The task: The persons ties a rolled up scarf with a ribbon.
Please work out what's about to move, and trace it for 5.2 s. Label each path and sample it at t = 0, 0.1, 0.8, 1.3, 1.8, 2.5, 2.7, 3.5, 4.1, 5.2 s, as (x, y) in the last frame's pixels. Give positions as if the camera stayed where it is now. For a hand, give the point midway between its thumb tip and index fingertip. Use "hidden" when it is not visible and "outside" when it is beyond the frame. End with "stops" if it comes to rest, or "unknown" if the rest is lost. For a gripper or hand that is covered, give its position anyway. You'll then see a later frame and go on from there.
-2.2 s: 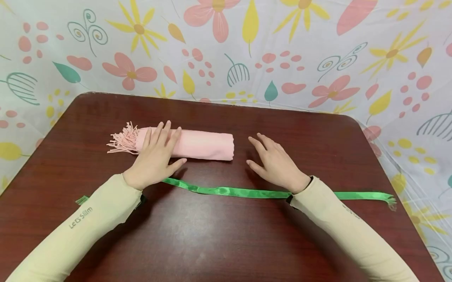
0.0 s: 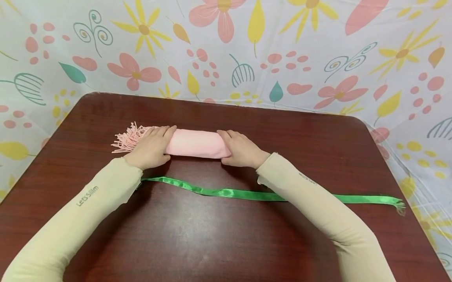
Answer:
rolled pink fringed scarf: (188, 143) (188, 143) (187, 142) (186, 142) (187, 143) (189, 142) (192, 141) (205, 142) (216, 147) (231, 153)
left hand: (178, 140) (178, 140) (176, 140) (171, 139) (168, 139) (166, 139) (169, 137) (181, 134) (192, 136) (210, 136)
right hand: (228, 145) (227, 145) (227, 146) (227, 146) (228, 148) (230, 147) (232, 147) (245, 151) (255, 159) (269, 171)

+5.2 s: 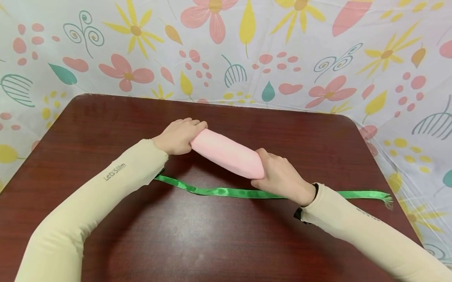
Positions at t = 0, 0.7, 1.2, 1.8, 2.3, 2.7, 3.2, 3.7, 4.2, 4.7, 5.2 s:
rolled pink fringed scarf: (224, 152) (232, 158) (239, 164) (241, 177) (236, 183) (233, 186) (230, 186) (228, 182) stops
left hand: (204, 136) (216, 133) (226, 135) (233, 142) (235, 145) (235, 149) (235, 148) (234, 142) (234, 139) (223, 134) (212, 138)
right hand: (262, 169) (266, 180) (267, 190) (263, 199) (247, 208) (241, 213) (236, 215) (232, 210) (231, 209) (234, 213) (238, 212)

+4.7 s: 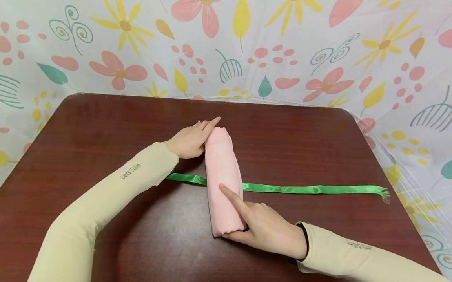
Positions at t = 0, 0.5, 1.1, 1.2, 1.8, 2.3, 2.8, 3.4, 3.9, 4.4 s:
left hand: (219, 131) (208, 135) (195, 139) (193, 139) (178, 153) (171, 161) (167, 172) (161, 174) (156, 174) (155, 172)
right hand: (231, 212) (235, 211) (249, 207) (251, 205) (264, 194) (273, 190) (285, 188) (295, 188) (297, 192) (300, 189)

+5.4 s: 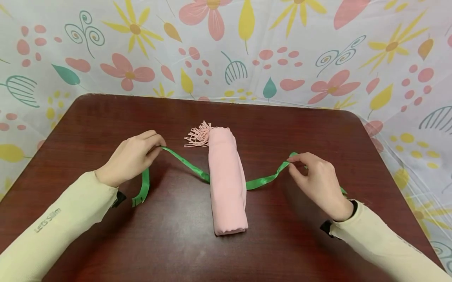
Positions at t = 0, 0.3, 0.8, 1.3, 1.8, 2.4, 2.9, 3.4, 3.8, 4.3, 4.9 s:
green satin ribbon: (250, 185) (250, 185) (250, 186) (249, 183) (246, 172) (240, 169) (237, 170) (213, 153) (214, 154) (219, 148) (219, 149)
left hand: (169, 149) (172, 147) (175, 143) (180, 141) (192, 138) (205, 137) (216, 135) (221, 133) (226, 134) (218, 138) (225, 145)
right hand: (298, 164) (294, 162) (284, 156) (271, 149) (263, 141) (248, 139) (234, 146) (227, 149) stops

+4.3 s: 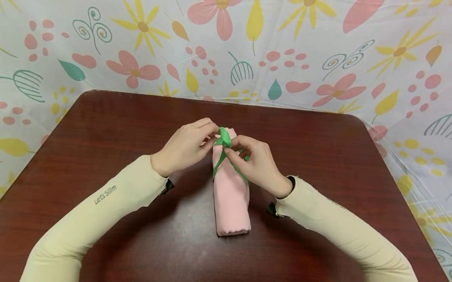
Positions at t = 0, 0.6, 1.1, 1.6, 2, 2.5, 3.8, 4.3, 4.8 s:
green satin ribbon: (225, 149) (224, 150) (225, 153) (227, 156) (228, 161) (230, 162) (231, 165) stops
left hand: (225, 139) (230, 146) (225, 148) (216, 146) (212, 149) (208, 155) (205, 156) (192, 155) (183, 161)
right hand: (234, 151) (232, 153) (234, 151) (239, 146) (238, 147) (250, 140) (278, 133) (286, 139) (293, 145)

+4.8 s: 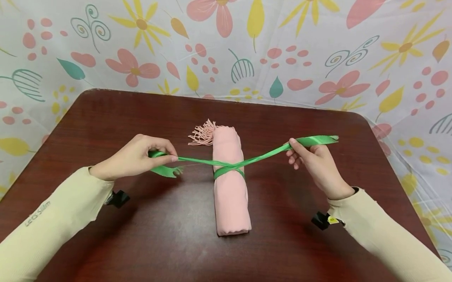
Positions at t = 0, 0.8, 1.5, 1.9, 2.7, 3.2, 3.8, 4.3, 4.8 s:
left hand: (183, 161) (173, 164) (169, 167) (165, 171) (166, 173) (165, 172) (172, 176) stops
right hand: (294, 145) (300, 151) (304, 159) (306, 163) (304, 167) (305, 168) (302, 173) (299, 174) (304, 176)

